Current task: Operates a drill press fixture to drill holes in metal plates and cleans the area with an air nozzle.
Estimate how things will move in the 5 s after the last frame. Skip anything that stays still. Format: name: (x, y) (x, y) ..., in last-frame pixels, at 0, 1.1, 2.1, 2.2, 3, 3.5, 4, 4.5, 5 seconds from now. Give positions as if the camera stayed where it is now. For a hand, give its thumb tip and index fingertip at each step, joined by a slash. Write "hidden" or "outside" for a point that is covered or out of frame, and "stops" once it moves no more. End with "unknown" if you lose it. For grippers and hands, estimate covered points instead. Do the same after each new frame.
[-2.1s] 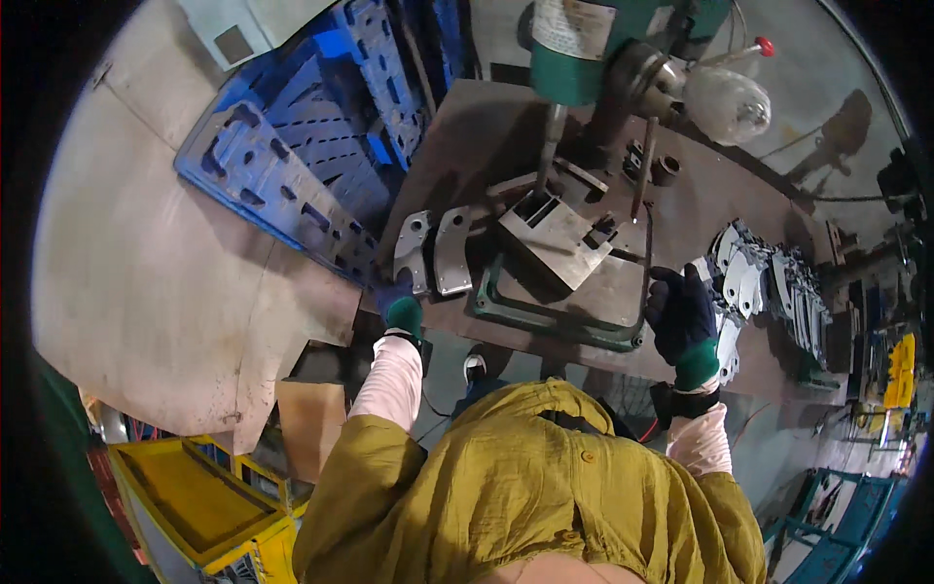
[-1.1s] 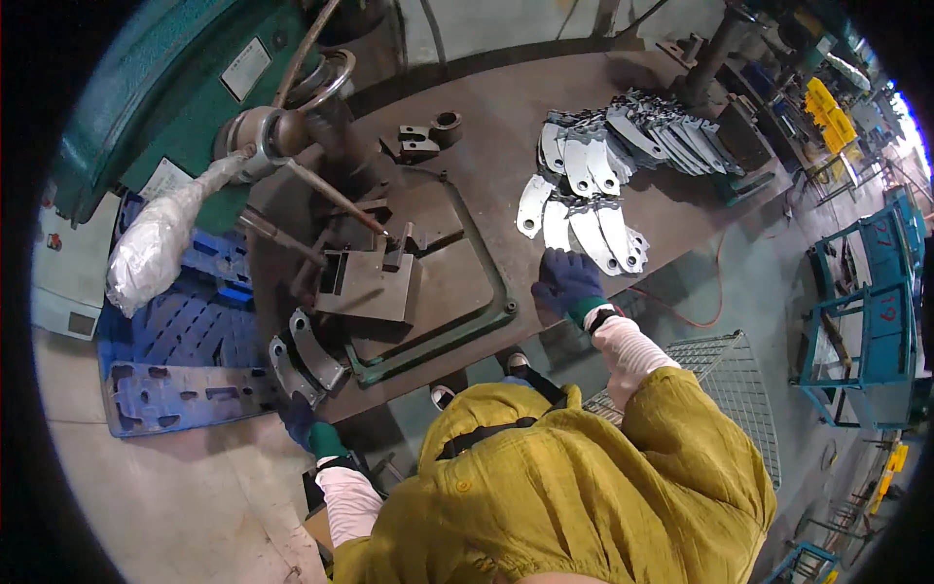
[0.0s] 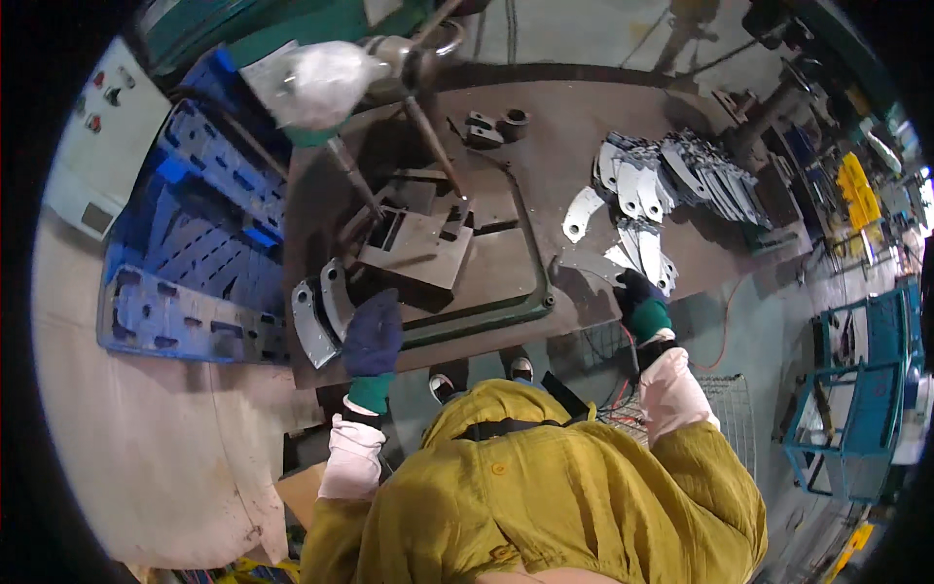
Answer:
drill press feed handle with plastic-wrapped grip: (318, 82) (462, 41) (447, 195) (448, 195) (476, 140) (472, 125) (491, 78) (416, 207) (439, 38)
curved metal plate with hole: (590, 264) (385, 257) (380, 255) (379, 254) (390, 252) (383, 256) (385, 251) (381, 252) (375, 278)
left hand: (396, 314)/(389, 296) (391, 274)/(388, 270) (382, 265)/(383, 264) (383, 265)/(384, 265) (382, 258)/(395, 276) (388, 270)/(387, 276) (393, 260)/(381, 261) (386, 262)/(383, 261) (370, 296)/(376, 297)
right hand: (615, 291)/(621, 275) (414, 8)/(315, 85) (390, 223)/(381, 209) (390, 221)/(384, 208) (444, 169)/(443, 150) (449, 144)/(450, 126) (475, 85)/(476, 65) (385, 184)/(362, 197) (465, 93)/(407, 135)

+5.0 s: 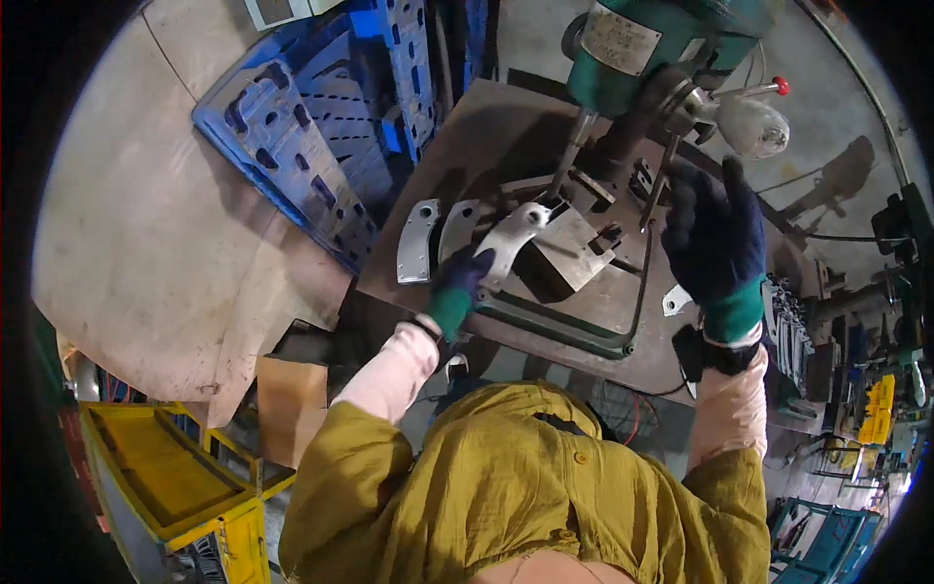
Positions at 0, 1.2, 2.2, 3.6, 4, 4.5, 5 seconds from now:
drill press feed handle with plastic-wrapped grip: (747, 126) (747, 126) (747, 126) (726, 165) (637, 217) (652, 181) (662, 170)
curved metal plate with hole: (509, 239) (396, 241) (414, 240) stops
curved metal plate with hole: hidden (685, 356) (689, 293) (526, 226) stops
left hand: (493, 252)/(489, 255) (390, 267)/(372, 248) (554, 323)/(573, 314) (521, 233)/(513, 244) (523, 234)/(507, 226) (513, 241)/(495, 248) (517, 238)/(502, 241)
right hand: (732, 169)/(685, 165) (691, 381)/(717, 378) (700, 324)/(678, 327) (722, 111)/(677, 84) (626, 207)/(606, 181) (622, 186)/(627, 176) (638, 175)/(644, 163)

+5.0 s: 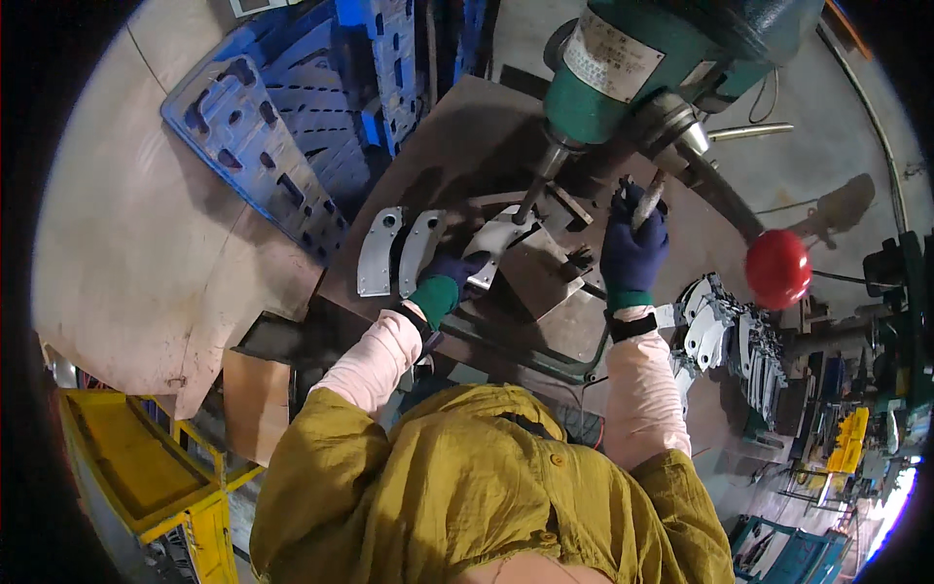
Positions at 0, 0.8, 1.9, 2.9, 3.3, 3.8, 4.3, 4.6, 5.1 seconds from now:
drill press feed handle with plastic-wrapped grip: (647, 204) (647, 201) hidden (761, 208) stops
curved metal plate with hole: (495, 242) (499, 237) (524, 259) (511, 236) (503, 229) (497, 233) (497, 234) (503, 235) (491, 242)
curved metal plate with hole: hidden hidden hidden (683, 408) (681, 396) (699, 388) (549, 322) (527, 247) (629, 346)
left hand: (486, 253)/(472, 253) (491, 250)/(469, 233) (519, 283)/(520, 278) (490, 251)/(493, 251) (480, 274)/(482, 248) (479, 242)/(479, 251) (485, 254)/(491, 257) (496, 268)/(501, 268) (480, 262)/(484, 263)
right hand: (620, 204)/(629, 191) (623, 209)/(639, 196) (611, 70)/(630, 64) (600, 402)/(618, 402) (667, 407)/(686, 417) (677, 407)/(680, 407) (543, 370)/(550, 343) (528, 287)/(535, 269) (604, 377)/(607, 370)

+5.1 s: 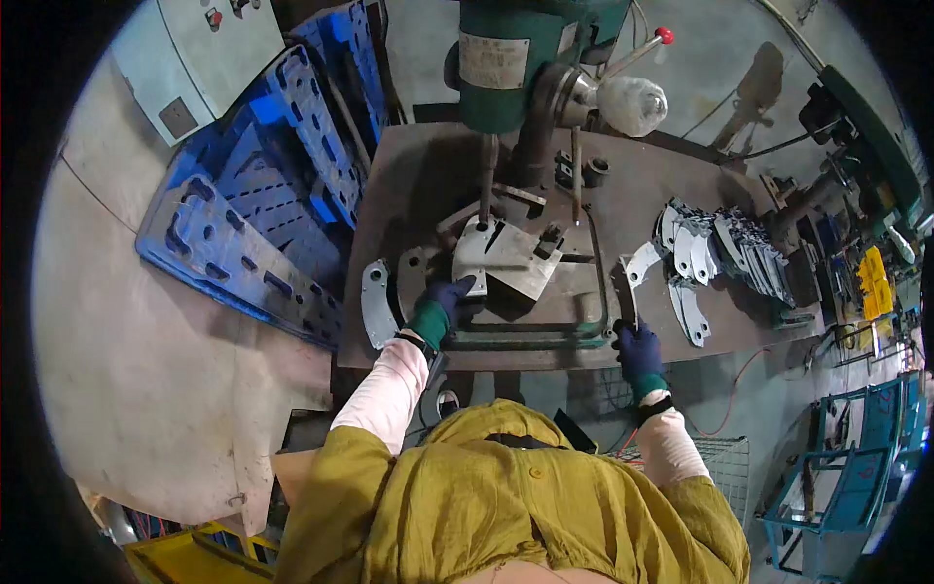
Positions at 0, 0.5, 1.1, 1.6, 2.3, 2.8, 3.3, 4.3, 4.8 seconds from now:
drill press feed handle with plastic-wrapped grip: (630, 105) (630, 105) (642, 103) (683, 126) (646, 117) (632, 109) (643, 115) (645, 104) (641, 116)
left hand: (469, 276)/(473, 277) (467, 266)/(467, 271) (479, 263)/(480, 277) (413, 220)/(421, 199) (530, 30)/(533, 17) (540, 27)/(541, 21) (524, 23)/(529, 12) (407, 237)/(413, 218) (482, 263)/(480, 270)
right hand: (619, 329)/(620, 323) (641, 214)/(612, 212) (647, 76)/(565, 60) (764, 177)/(736, 147) (692, 72)/(687, 36) (666, 62)/(669, 29) (636, 84)/(665, 30) (655, 92)/(575, 98) (656, 89)/(589, 81)

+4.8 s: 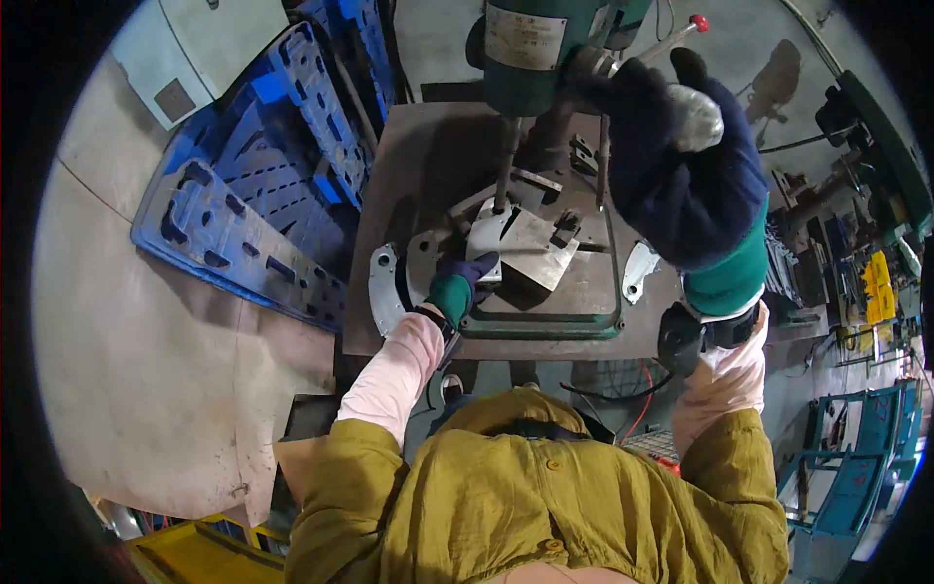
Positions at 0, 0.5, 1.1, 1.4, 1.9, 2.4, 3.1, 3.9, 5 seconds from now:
drill press feed handle with plastic-wrapped grip: (692, 117) (600, 225) (597, 183) (597, 175) (604, 167) (607, 163) (624, 139) (684, 95) (653, 94)
curved metal plate with hole: (485, 239) (487, 238) (487, 237) (485, 238) (488, 240) (486, 241) (483, 240) (487, 243) (379, 284)
left hand: (493, 250)/(490, 257) (498, 251)/(492, 264) (504, 250)/(482, 270) (493, 259)/(465, 264) (496, 264)/(470, 253) (492, 259)/(477, 257) (490, 251)/(483, 256) (482, 252)/(478, 260) (391, 325)/(371, 304)
right hand: (702, 87)/(634, 71) (583, 213)/(564, 196) (571, 194)/(567, 192) (570, 192)/(569, 185) (582, 180)/(587, 166) (587, 170)/(593, 152) (597, 137)/(607, 127) (668, 69)/(603, 57) (679, 292)/(671, 290)

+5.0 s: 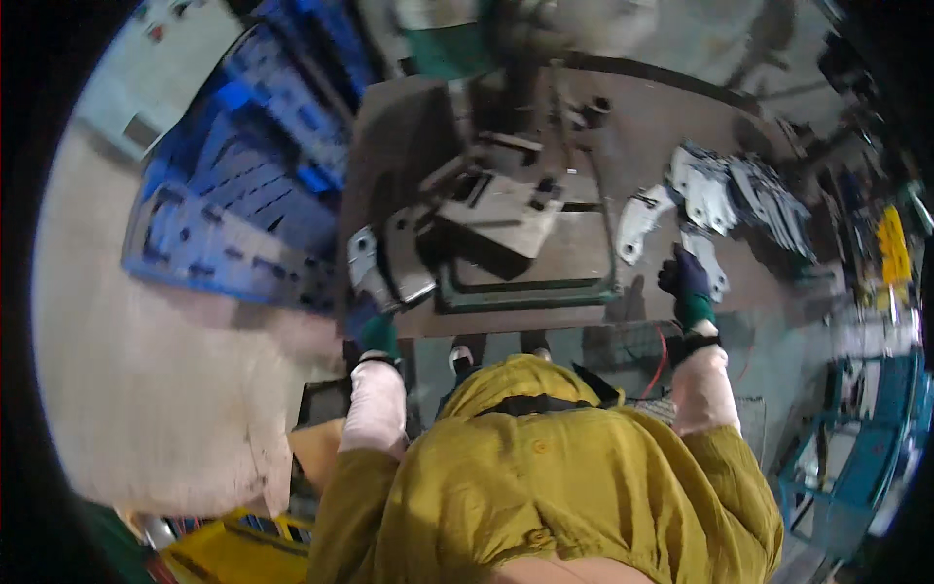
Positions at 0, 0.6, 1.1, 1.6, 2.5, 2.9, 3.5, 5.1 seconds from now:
drill press feed handle with plastic-wrapped grip: (606, 20) (606, 20) (606, 20) (606, 20) (606, 20) (606, 20) (646, 40) (594, 131)
curved metal plate with hole: (636, 225) (641, 219) (639, 215) (641, 218) (643, 225) (517, 307) (460, 217) (459, 211)
left hand: (384, 307)/(361, 289) (352, 306)/(337, 303) (431, 287)/(427, 277) (442, 314)/(441, 300) (471, 319)/(476, 315) (490, 289)/(515, 300) (472, 233)/(478, 240) (476, 236)/(464, 244)
right hand: (678, 250)/(671, 247) (627, 235)/(650, 233) (617, 238)/(639, 233) (626, 238)/(649, 237) (657, 243)/(655, 237) (581, 279)/(565, 257) (684, 18)/(568, 39) (536, 155)/(536, 143)

